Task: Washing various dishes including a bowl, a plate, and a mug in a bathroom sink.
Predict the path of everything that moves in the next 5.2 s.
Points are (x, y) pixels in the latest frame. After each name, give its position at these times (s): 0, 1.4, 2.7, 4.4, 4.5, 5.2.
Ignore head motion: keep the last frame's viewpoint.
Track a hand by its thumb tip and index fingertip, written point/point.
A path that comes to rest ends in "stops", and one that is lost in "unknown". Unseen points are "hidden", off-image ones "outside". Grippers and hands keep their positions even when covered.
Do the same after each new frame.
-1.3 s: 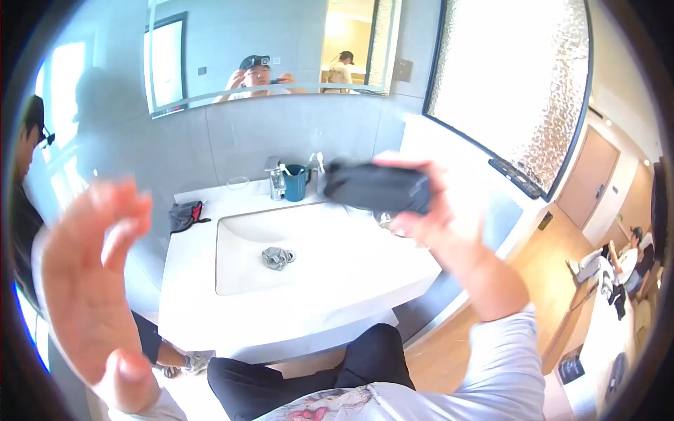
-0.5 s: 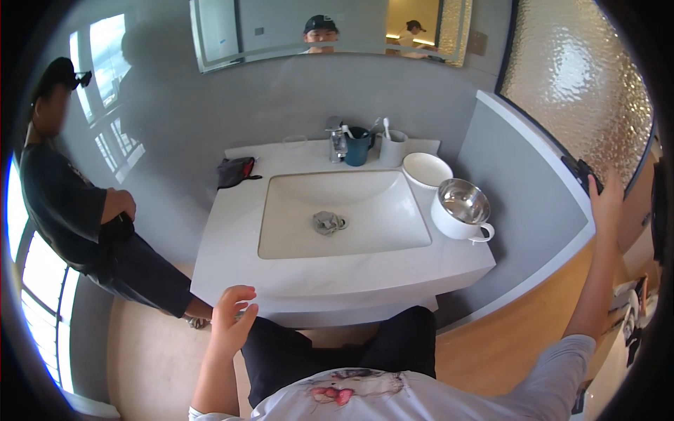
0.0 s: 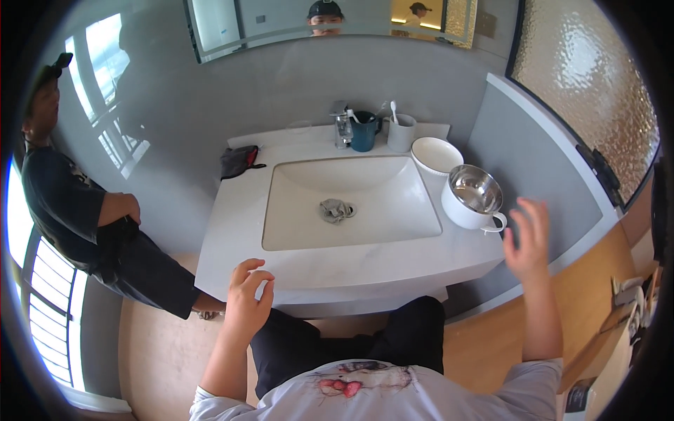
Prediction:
gray dishcloth: (335, 210) (335, 210) (252, 203) (247, 208) stops
large white mug with steel interior: (473, 197) (475, 198) (465, 201) (419, 196) (370, 200) (331, 198)
left hand: (268, 284)/(269, 279) (321, 234)/(319, 228) (249, 210)/(259, 197) (278, 223)/(259, 202) stops
right hand: (517, 229)/(520, 210) (498, 224)/(499, 223) (480, 229)/(489, 218) (456, 217)/(462, 202) (413, 212)/(420, 200) (414, 179)/(414, 164)

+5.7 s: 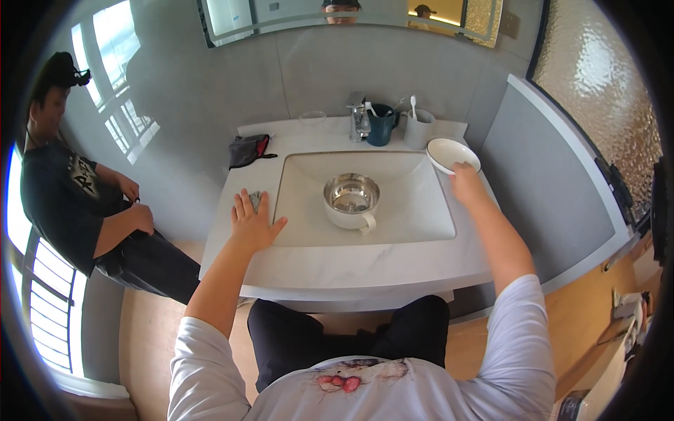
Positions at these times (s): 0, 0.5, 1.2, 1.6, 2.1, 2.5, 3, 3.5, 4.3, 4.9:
white plate with dark rim: (453, 156) (402, 185) (397, 197) (383, 200) stops
right hand: (453, 180)/(454, 173) (421, 207)/(423, 202) (412, 214)/(416, 208) (397, 217)/(400, 212) (395, 222)/(397, 217) (396, 224)/(398, 219) (402, 228)/(401, 219) (449, 229)/(451, 221) (453, 345)/(456, 334) (426, 375)/(438, 358)

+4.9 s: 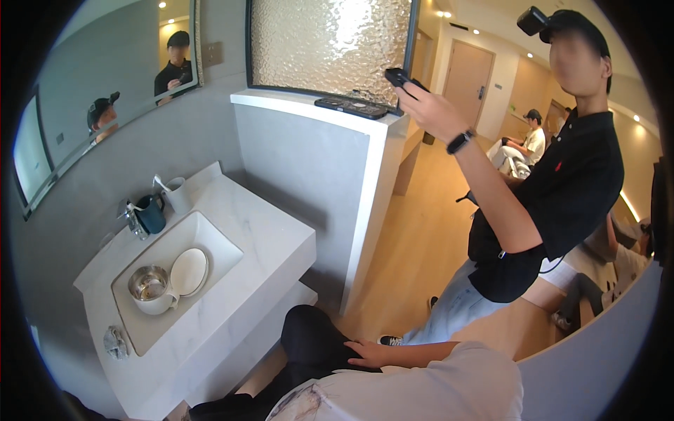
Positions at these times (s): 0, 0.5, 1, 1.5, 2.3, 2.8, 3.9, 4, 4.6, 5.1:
left hand: (262, 400)/(257, 387) outside/(253, 406) outside/(248, 416) outside outside outside outside (227, 417)/(222, 411) (153, 293)/(143, 282) (161, 301)/(155, 298)
right hand: (350, 361)/(347, 342) (352, 357)/(350, 341) (359, 349)/(358, 344) (359, 344)/(363, 339) (361, 331)/(365, 328) (368, 331)/(372, 328) (337, 327)/(336, 323) (308, 323)/(306, 323) (192, 211)/(183, 206) (179, 260)/(177, 255)

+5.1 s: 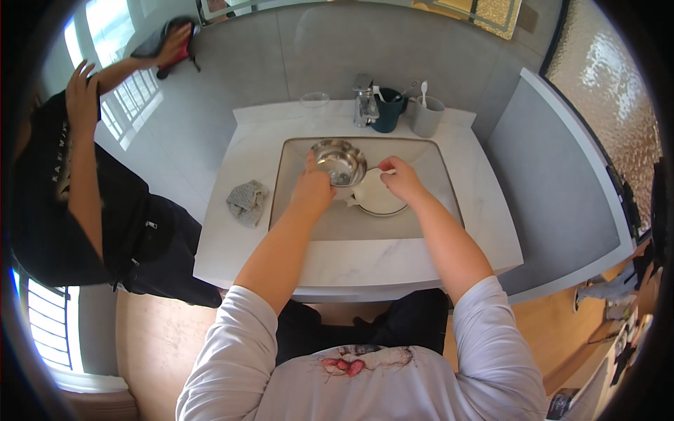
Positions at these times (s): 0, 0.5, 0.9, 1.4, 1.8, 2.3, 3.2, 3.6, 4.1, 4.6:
large white mug with steel interior: (338, 168) (367, 160) (366, 159) (364, 160) (367, 158) (375, 180) (372, 175) (369, 173) (372, 172) (363, 172)
left hand: (330, 195)/(326, 187) (357, 189)/(353, 179) (354, 187)/(350, 176) (354, 186)/(349, 173) (352, 185)/(351, 170) (326, 160)/(327, 165) (326, 159)/(331, 168) (332, 161)/(335, 170) (345, 169)/(333, 146) (357, 182)/(332, 157)
right hand: (382, 174)/(381, 167) (388, 104)/(395, 92) (359, 93)/(362, 84) (385, 124)/(381, 104) (388, 157)/(387, 154) (394, 163)/(382, 176) (390, 163)/(381, 171) (392, 162)/(385, 171) (391, 168)/(385, 173) (386, 174)/(389, 173)

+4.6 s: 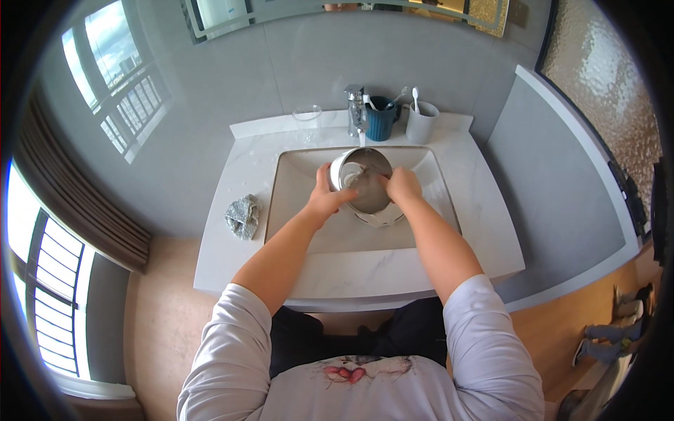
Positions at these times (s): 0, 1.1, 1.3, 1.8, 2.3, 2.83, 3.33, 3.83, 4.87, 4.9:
large white mug with steel interior: (362, 181) (355, 191) (356, 190) (363, 192) (361, 189) (376, 183) (370, 182) (350, 181) (366, 189) (363, 184)
left hand: (354, 193)/(330, 168) (348, 177)/(331, 172) (345, 172)/(330, 169) (349, 176)/(344, 174) (336, 180)/(345, 185) (347, 194)/(358, 175) (349, 173)/(357, 173) (343, 174)/(347, 168) (329, 163)/(339, 173) (329, 163)/(339, 173)
right hand: (385, 183)/(389, 182) (362, 187)/(359, 166) (357, 207)/(348, 200) (365, 201)/(366, 195) (381, 161)/(379, 151) (382, 161)/(382, 165) (395, 150)/(394, 170) (362, 169)/(365, 178) (385, 159)/(375, 176) (387, 158)/(376, 174)

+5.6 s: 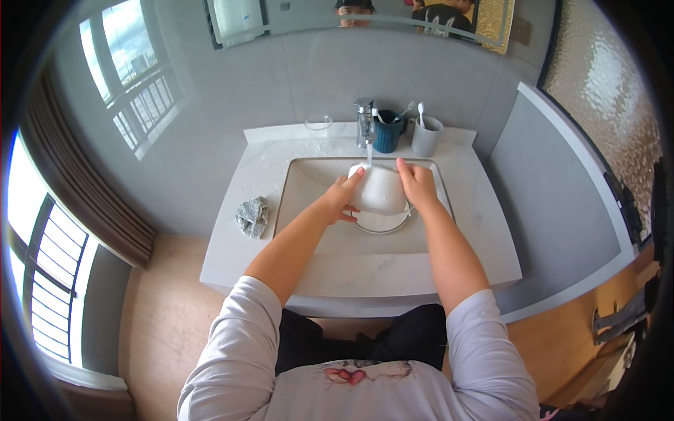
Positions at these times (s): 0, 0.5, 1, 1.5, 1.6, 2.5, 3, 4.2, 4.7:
gray dishcloth: (252, 217) (252, 217) (252, 217) (252, 217) (252, 217) (255, 213) (342, 188) (366, 191) (365, 199)
large white mug with steel interior: (378, 189) (376, 191) (368, 203) (368, 189) (370, 176) (453, 167) (475, 168) stops
left hand: (362, 169)/(354, 180) (353, 188)/(356, 177) (350, 201)/(349, 191) (344, 187)/(347, 170) (347, 189)/(349, 174) (271, 224)/(265, 212) (342, 191)/(333, 177) (360, 176)/(361, 170) (366, 183)/(356, 181)
right hand: (399, 161)/(400, 180) (404, 170)/(411, 169) (375, 174)/(382, 159) (389, 202)/(398, 181) (393, 202)/(399, 186) (484, 172)/(472, 182) (492, 174)/(487, 192) (367, 164)/(374, 171) (368, 172)/(368, 177)

